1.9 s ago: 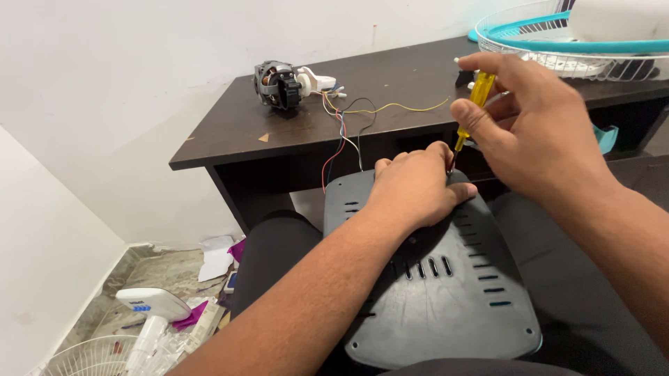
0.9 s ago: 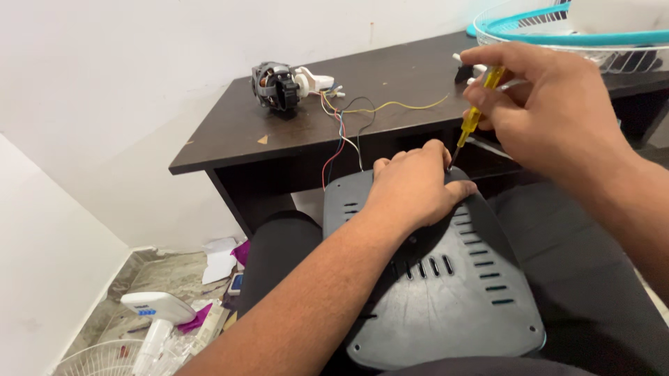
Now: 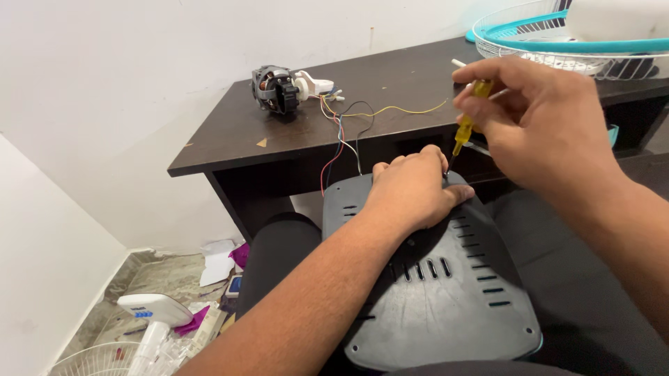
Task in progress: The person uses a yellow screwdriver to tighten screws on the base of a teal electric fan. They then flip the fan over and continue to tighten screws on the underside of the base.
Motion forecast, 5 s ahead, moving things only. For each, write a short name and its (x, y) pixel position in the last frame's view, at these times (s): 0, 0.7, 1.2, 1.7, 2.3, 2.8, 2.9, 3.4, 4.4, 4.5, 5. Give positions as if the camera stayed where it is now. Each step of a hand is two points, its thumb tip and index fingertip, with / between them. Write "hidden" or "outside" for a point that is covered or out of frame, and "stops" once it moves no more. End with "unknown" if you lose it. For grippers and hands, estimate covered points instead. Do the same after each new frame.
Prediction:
yellow screwdriver: (466, 124) (466, 125) (503, 89) (435, 110) (440, 96) stops
gray and teal fan base: (425, 269) (426, 269) (424, 267) (421, 271) (418, 266) (425, 256) (429, 256) (417, 266) (421, 269) stops
left hand: (471, 196)/(439, 170) (470, 194)/(439, 167) (448, 177)/(436, 170) (440, 171)/(433, 170) (422, 167)/(420, 149) (439, 173)/(435, 164) (445, 174)/(439, 168) (427, 184)/(420, 164) stops
right hand: (470, 104)/(463, 79) (471, 108)/(469, 79) (519, 66)/(535, 55) (446, 108)/(454, 103) (440, 162)/(427, 129) (455, 174)/(452, 154) (455, 177)/(455, 160) (430, 169)/(441, 164) (435, 167)/(436, 162) stops

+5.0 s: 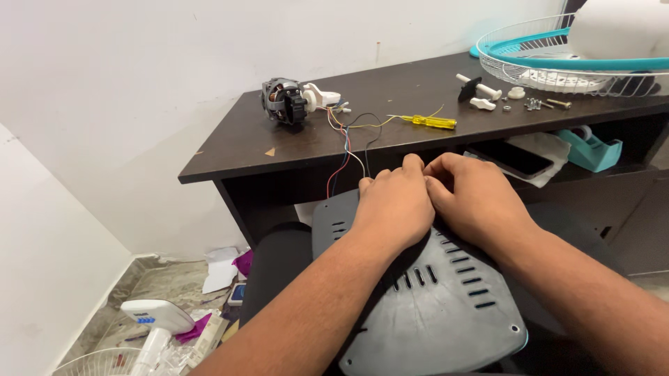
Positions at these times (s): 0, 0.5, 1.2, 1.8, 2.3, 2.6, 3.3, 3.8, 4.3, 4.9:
small metal screw: hidden hidden hidden (430, 181) (433, 184) (435, 185) (457, 160) (524, 111) hidden hidden
left hand: (420, 195)/(416, 178) (419, 194)/(417, 181) (422, 200)/(418, 180) (423, 196)/(419, 178) (428, 194)/(421, 175) (427, 197)/(423, 178) (436, 211)/(427, 182) (414, 204)/(415, 178) (411, 199)/(411, 178) (416, 197)/(415, 178)
right hand: (429, 182)/(432, 178) (429, 183)/(434, 180) (431, 184)/(435, 175) (435, 185)/(441, 174) (442, 188)/(445, 177) (440, 190)/(440, 184) (466, 169)/(468, 160) (536, 114)/(539, 114) (527, 121)/(544, 115) (533, 124)/(536, 124)

